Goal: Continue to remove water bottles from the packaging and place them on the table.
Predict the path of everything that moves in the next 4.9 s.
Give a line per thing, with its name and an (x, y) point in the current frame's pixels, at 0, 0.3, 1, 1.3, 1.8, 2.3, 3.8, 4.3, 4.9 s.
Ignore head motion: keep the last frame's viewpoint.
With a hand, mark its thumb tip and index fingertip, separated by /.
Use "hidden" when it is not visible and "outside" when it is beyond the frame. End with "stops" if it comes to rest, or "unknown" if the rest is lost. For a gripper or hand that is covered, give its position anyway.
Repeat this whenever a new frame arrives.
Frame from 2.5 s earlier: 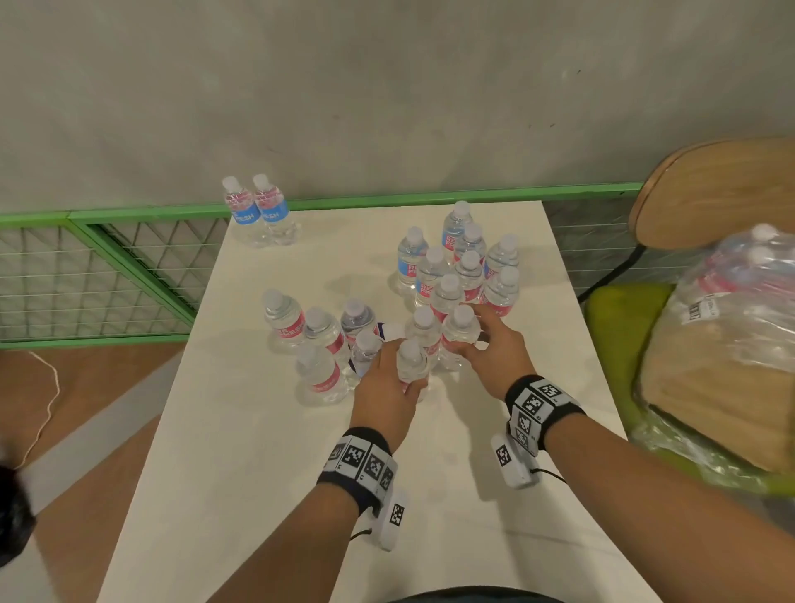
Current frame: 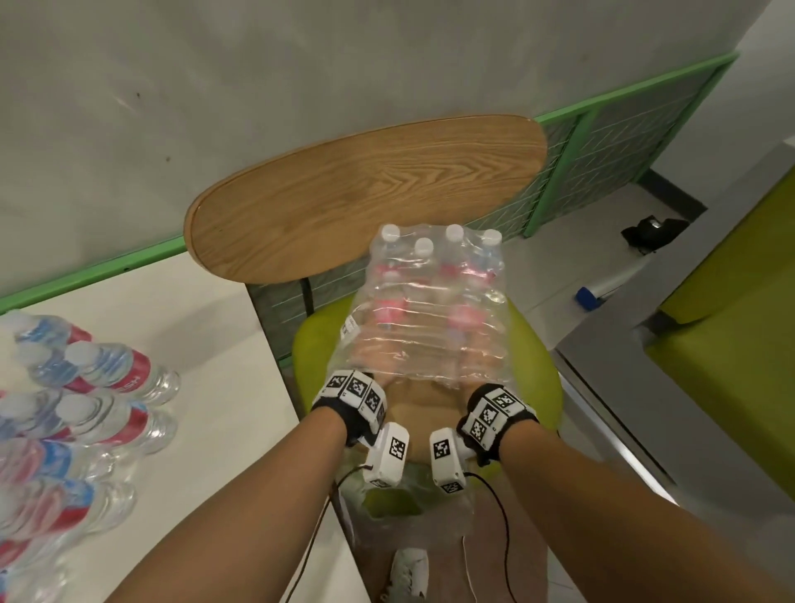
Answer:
small clear water bottle: hidden (372, 424) outside outside outside outside hidden hidden hidden
small clear water bottle: hidden (434, 418) (149, 599) outside (41, 559) (44, 555) hidden hidden (53, 540)
small clear water bottle: (424, 264) (424, 264) hidden hidden hidden hidden hidden (413, 321) (341, 470)
small clear water bottle: (455, 252) (455, 252) hidden hidden hidden hidden hidden hidden (419, 405)

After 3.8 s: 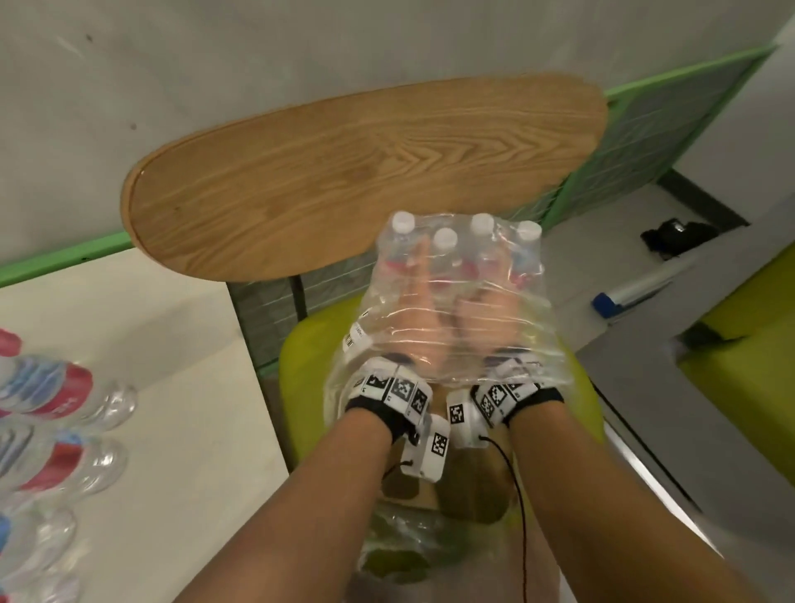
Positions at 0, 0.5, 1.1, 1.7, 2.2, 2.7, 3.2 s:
small clear water bottle: hidden (425, 331) (334, 543) outside outside outside outside
small clear water bottle: hidden hidden (436, 442) outside outside outside outside

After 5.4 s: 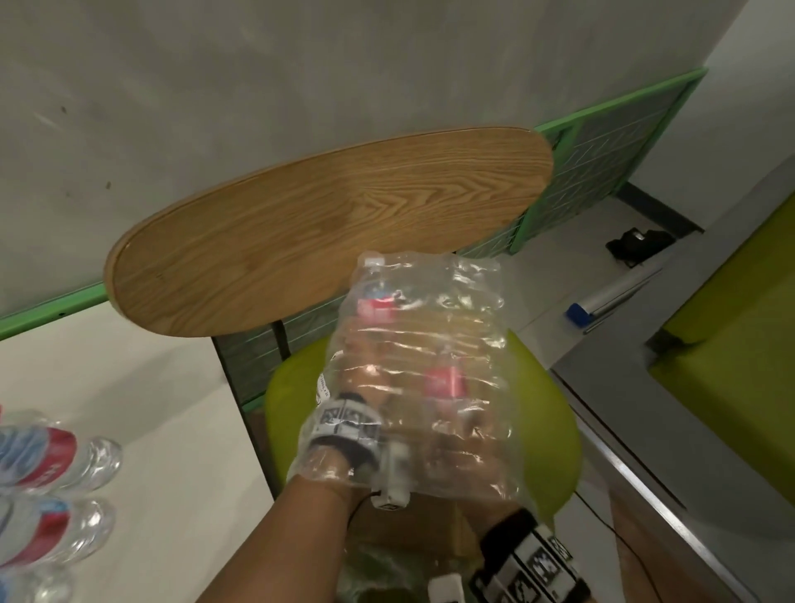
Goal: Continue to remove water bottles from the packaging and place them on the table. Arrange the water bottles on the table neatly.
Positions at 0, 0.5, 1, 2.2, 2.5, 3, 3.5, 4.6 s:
small clear water bottle: hidden hidden (430, 362) outside outside outside outside outside

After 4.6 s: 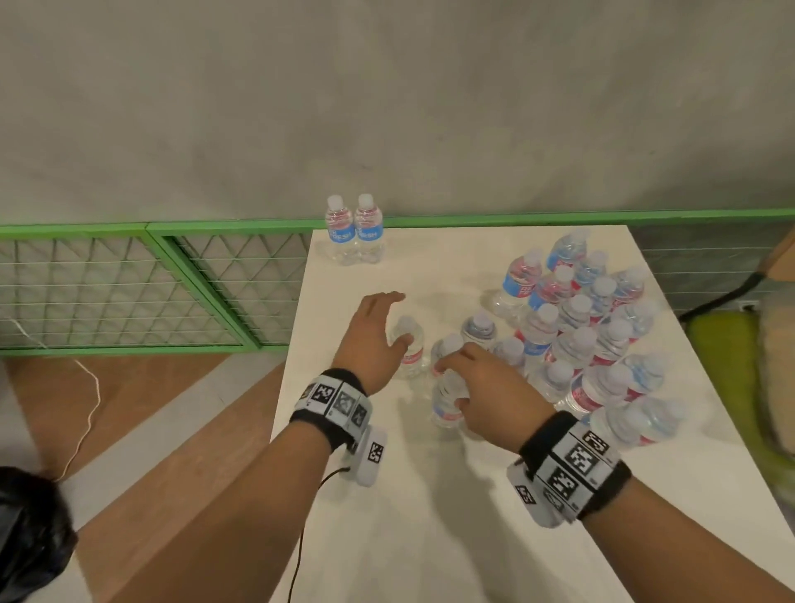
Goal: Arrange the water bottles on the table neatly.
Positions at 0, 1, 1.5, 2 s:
small clear water bottle: (409, 347) (326, 291) (339, 257) (337, 252)
small clear water bottle: (450, 398) (368, 297) (366, 256) (366, 251)
left hand: (407, 338)/(406, 301) (322, 277)/(325, 260) (336, 239)/(331, 221) (335, 239)/(338, 213)
right hand: (460, 402)/(437, 367) (361, 280)/(370, 274) (357, 233)/(366, 223) (356, 232)/(366, 217)

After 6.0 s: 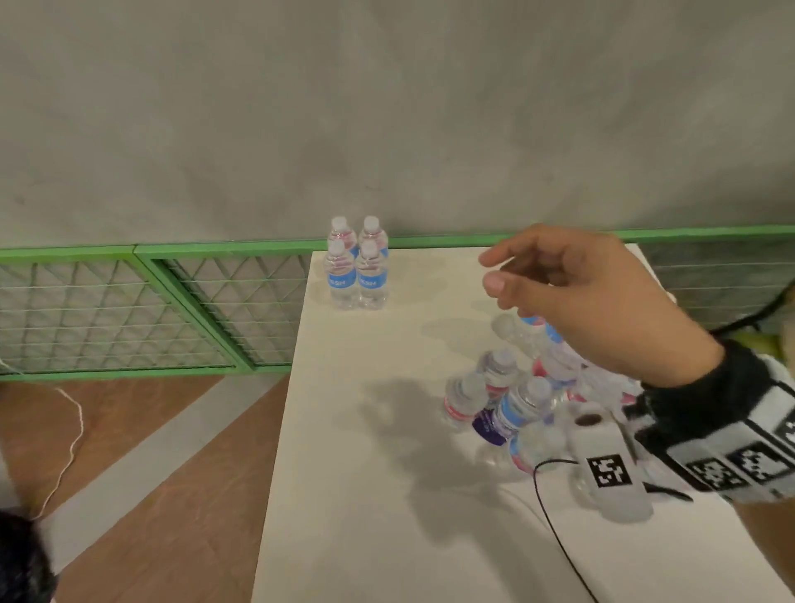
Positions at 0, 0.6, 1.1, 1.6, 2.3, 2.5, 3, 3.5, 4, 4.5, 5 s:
small clear water bottle: hidden (562, 466) (552, 480) (405, 419) (416, 272) (412, 263) (411, 252) stops
small clear water bottle: hidden (676, 495) (666, 511) (530, 432) (460, 264) (453, 259) (440, 251) (439, 252) (440, 252) (440, 250) hidden
right hand: (489, 278)/(485, 267) (711, 513)/(711, 459) (666, 503)/(651, 469) (544, 404)/(529, 372) (462, 250)/(459, 244) (454, 244)/(455, 238) (438, 236)/(441, 224) stops

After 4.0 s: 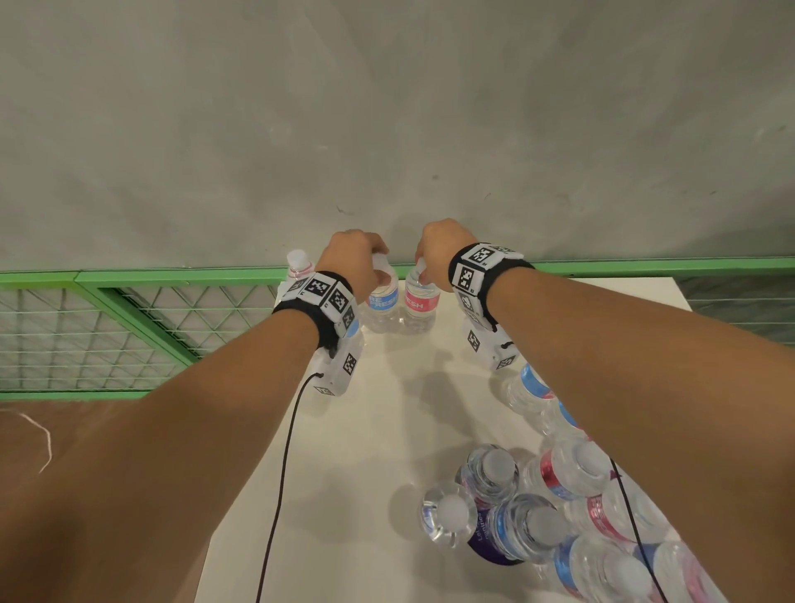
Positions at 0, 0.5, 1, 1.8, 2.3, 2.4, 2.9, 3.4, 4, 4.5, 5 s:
small clear water bottle: (596, 569) (596, 569) (596, 569) (596, 569) (596, 569) (596, 569) (596, 569) (599, 578) (649, 504) (455, 368) (422, 329)
small clear water bottle: (529, 527) (529, 527) (529, 527) (529, 527) (529, 527) (529, 527) (529, 527) (535, 548) (475, 471) (391, 378) (386, 328)
left hand: (383, 273)/(384, 247) (369, 272)/(378, 231) unknown

